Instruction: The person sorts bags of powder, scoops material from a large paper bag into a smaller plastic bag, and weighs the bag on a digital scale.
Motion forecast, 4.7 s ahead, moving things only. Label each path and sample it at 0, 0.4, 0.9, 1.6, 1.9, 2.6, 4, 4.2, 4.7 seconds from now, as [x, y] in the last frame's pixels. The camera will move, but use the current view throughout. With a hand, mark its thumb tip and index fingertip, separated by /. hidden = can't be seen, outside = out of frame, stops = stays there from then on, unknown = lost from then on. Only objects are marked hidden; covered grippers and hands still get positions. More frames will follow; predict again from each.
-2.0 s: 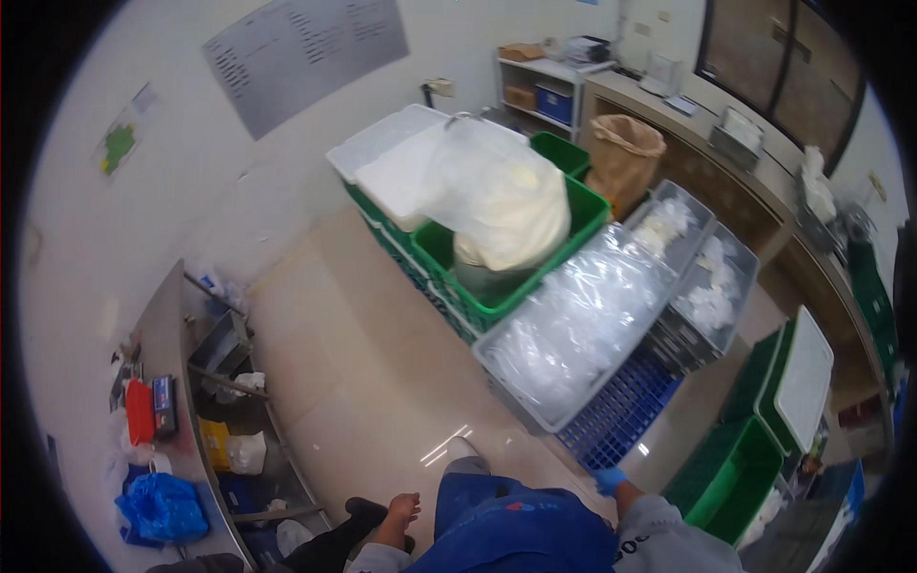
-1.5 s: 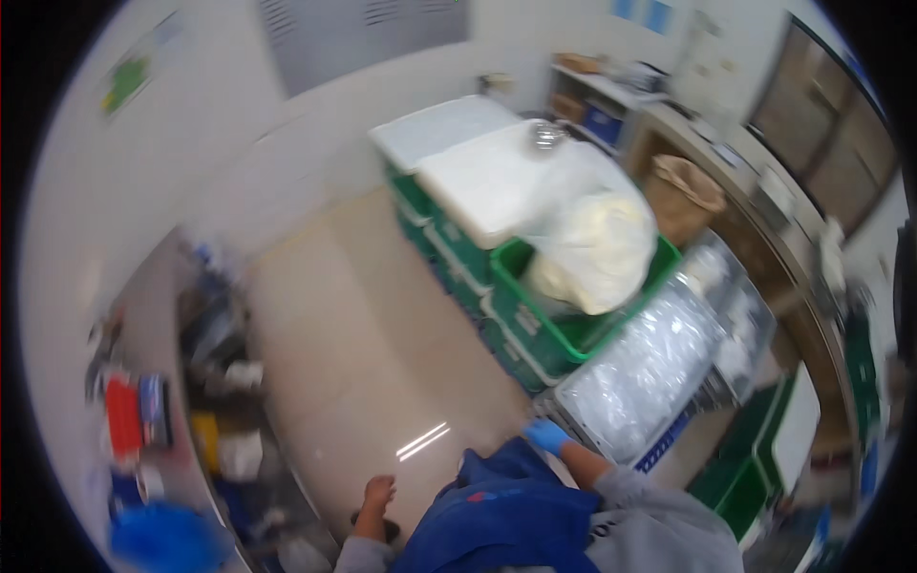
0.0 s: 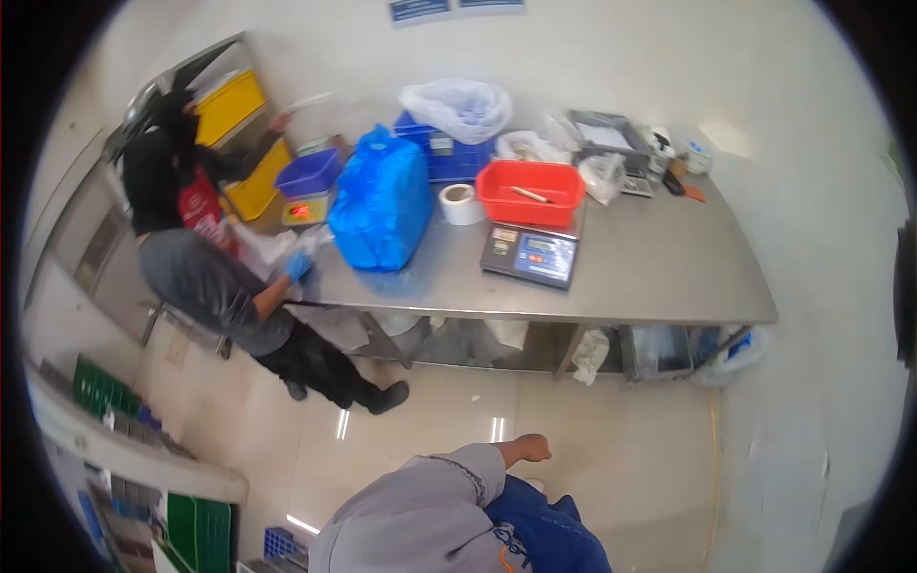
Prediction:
clear plastic powder bag: [602, 176] [602, 176] [602, 176] [602, 176] [602, 176] [602, 176] [602, 176] [601, 166] [622, 141]
small metal scoop: hidden hidden hidden hidden hidden [606, 162] [617, 128] [640, 143] [695, 266]
left hand: [548, 458]/[538, 454] [506, 474]/[495, 476] [465, 430]/[459, 432] [393, 461]/[396, 467] [410, 442]/[411, 446] [482, 255]/[480, 256] [604, 165]/[594, 155] [605, 164]/[587, 149] [616, 97]/[612, 97]
right hand: [582, 555]/[581, 557] [647, 496]/[644, 501] [591, 471]/[592, 472] [506, 390]/[514, 394] [516, 398]/[526, 406] [591, 200]/[586, 202] [631, 122]/[631, 123] [668, 154]/[671, 154] [701, 285]/[702, 292]

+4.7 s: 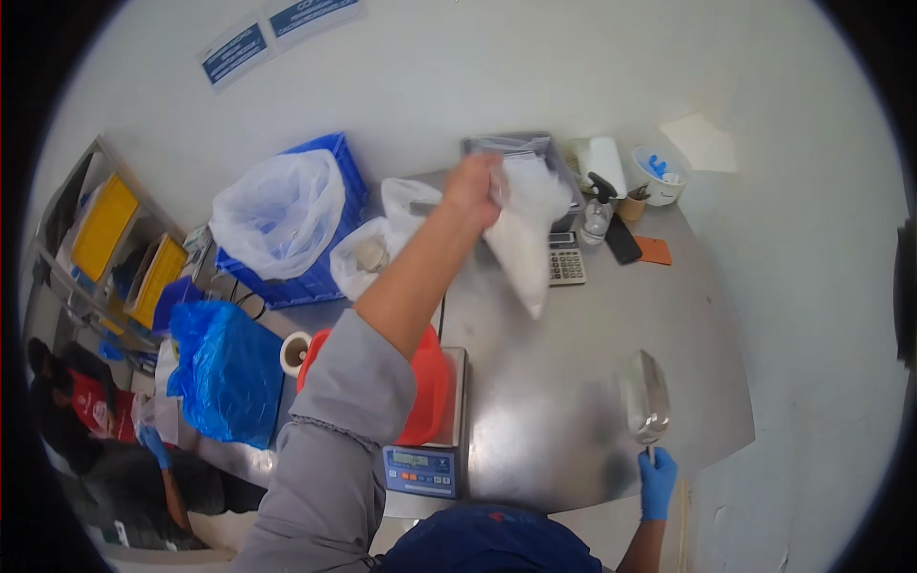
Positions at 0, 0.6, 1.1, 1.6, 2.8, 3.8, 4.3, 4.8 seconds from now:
clear plastic powder bag: [524, 232] [165, 545] outside outside outside outside hidden hidden
small metal scoop: [646, 401] [522, 308] hidden hidden hidden hidden hidden hidden
right hand: [644, 455]/[645, 463] [551, 349]/[556, 355] [407, 487]/[388, 474] outside outside outside unknown

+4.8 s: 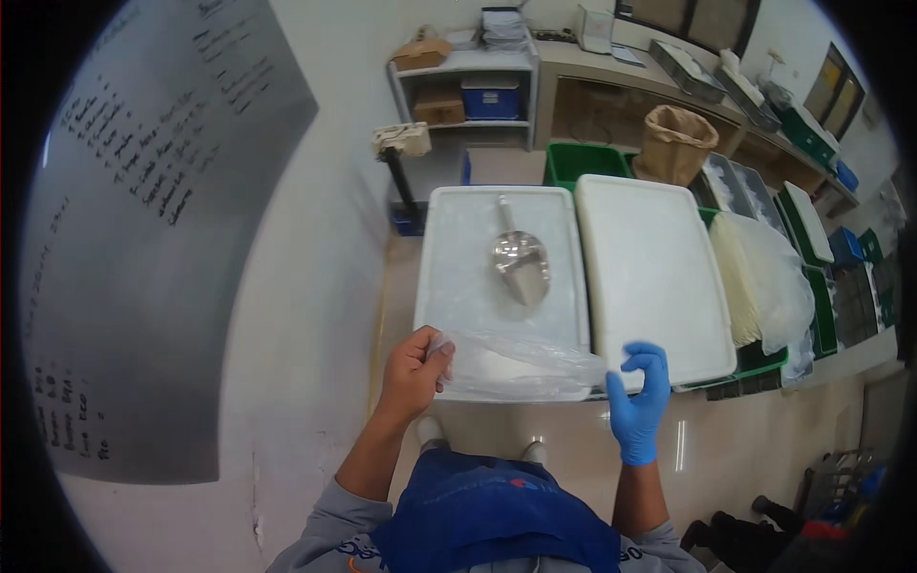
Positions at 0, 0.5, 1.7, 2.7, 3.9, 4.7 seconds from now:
clear plastic powder bag: [516, 370] [377, 345] [428, 116] [585, 191] [601, 168] [597, 154]
left hand: [452, 346]/[452, 356] [379, 350]/[380, 323] [436, 88]/[430, 92] [550, 121]/[550, 127] [593, 148]/[595, 150] [590, 136]/[590, 138]
right hand: [610, 367]/[623, 370] [351, 331]/[365, 334] [446, 142]/[444, 147] [594, 197]/[592, 205] [575, 194]/[573, 197] [582, 176]/[583, 180]

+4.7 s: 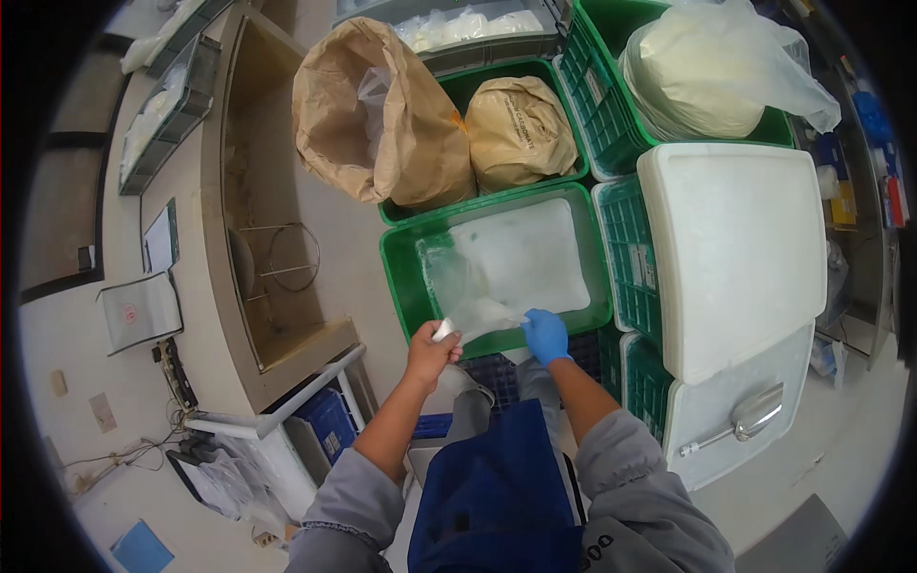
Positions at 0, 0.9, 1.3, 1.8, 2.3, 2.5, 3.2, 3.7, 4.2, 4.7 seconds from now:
clear plastic powder bag: [470, 301] [473, 317] [482, 315] [520, 296] [522, 303] [510, 310] [485, 354] [494, 345] [545, 336] [517, 354]
left hand: [458, 333]/[450, 326] [472, 344]/[444, 329] [430, 359]/[420, 352] [444, 407]/[444, 401] [429, 404]/[428, 400] [420, 414]/[420, 409] [376, 435]/[375, 433] [382, 430]/[380, 428] [412, 410]/[407, 406] [514, 396]/[529, 367]
right hand: [525, 321]/[527, 317] [499, 353]/[492, 333] [513, 325]/[516, 324] [532, 321]/[534, 318] [531, 318]/[538, 321] [525, 330]/[533, 332] [510, 353]/[519, 358] [516, 329]/[520, 336] [549, 342]/[553, 344] [534, 488]/[534, 463]

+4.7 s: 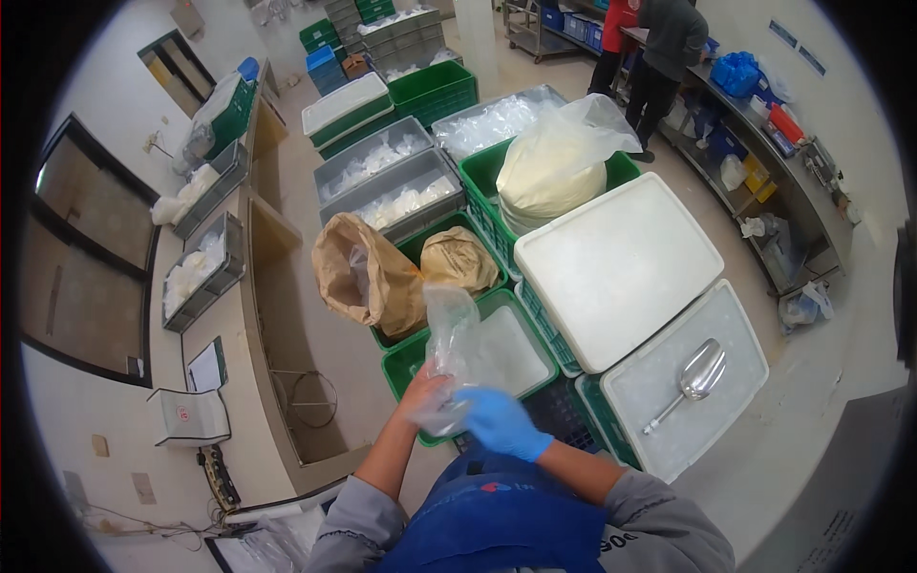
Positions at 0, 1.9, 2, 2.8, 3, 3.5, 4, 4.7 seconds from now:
clear plastic powder bag: [447, 358] [749, 374] [749, 374] [749, 374] [749, 374] [749, 374] [749, 374] hidden
white plastic crate lid: [620, 268] [619, 267] [615, 267] [645, 229] [619, 254] [539, 352] [427, 384] [458, 370]
left hand: [453, 382]/[461, 371] [523, 385]/[522, 382] [530, 383]/[529, 380] [575, 318]/[576, 314] [601, 291]/[598, 281] [428, 412]/[425, 407] [342, 449]/[343, 453] [418, 429]/[406, 433]
right hand: [473, 422]/[467, 405] [612, 353]/[611, 365] [613, 354]/[614, 364] [699, 296]/[689, 285] [654, 337]/[642, 324] [636, 382]/[631, 375] [501, 402]/[507, 393] [520, 402]/[539, 390]

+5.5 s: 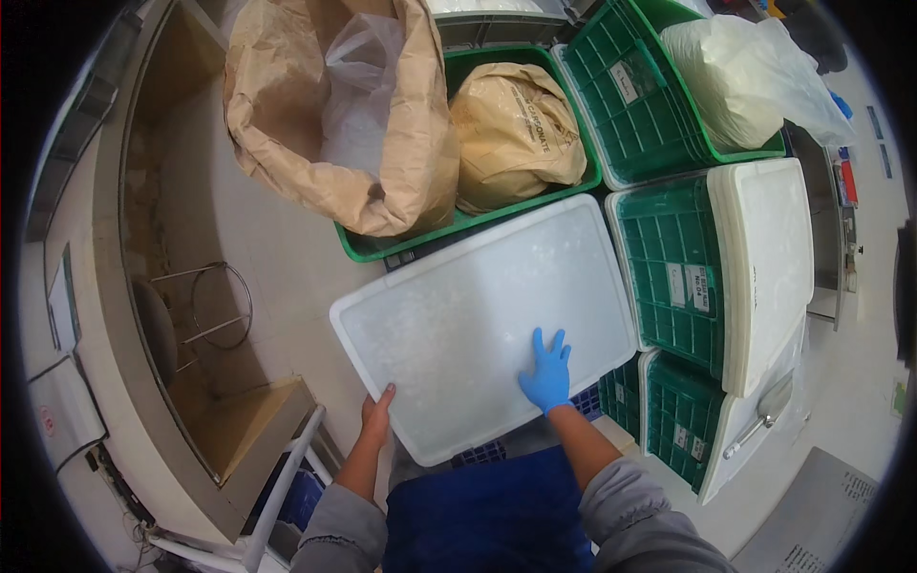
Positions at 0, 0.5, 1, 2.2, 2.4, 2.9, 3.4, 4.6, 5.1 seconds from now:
large metal scoop: [772, 403] [772, 403] [772, 403] [772, 403] [772, 403] [772, 403] [772, 403] [805, 310] [813, 307]
white plastic crate lid: [487, 327] [480, 316] [619, 344] stops
large open brown paper bag: [347, 117] [347, 117] [347, 117] [348, 98] [347, 7] hidden [696, 415] [623, 448] [612, 427]
left hand: [391, 384]/[386, 381] [387, 361]/[377, 362] [357, 370]/[355, 367] [265, 24]/[314, 20] unknown
right hand: [524, 373]/[539, 330] [526, 355]/[538, 319] [501, 407]/[509, 392] [430, 155]/[430, 156] [490, 37]/[491, 39] unknown

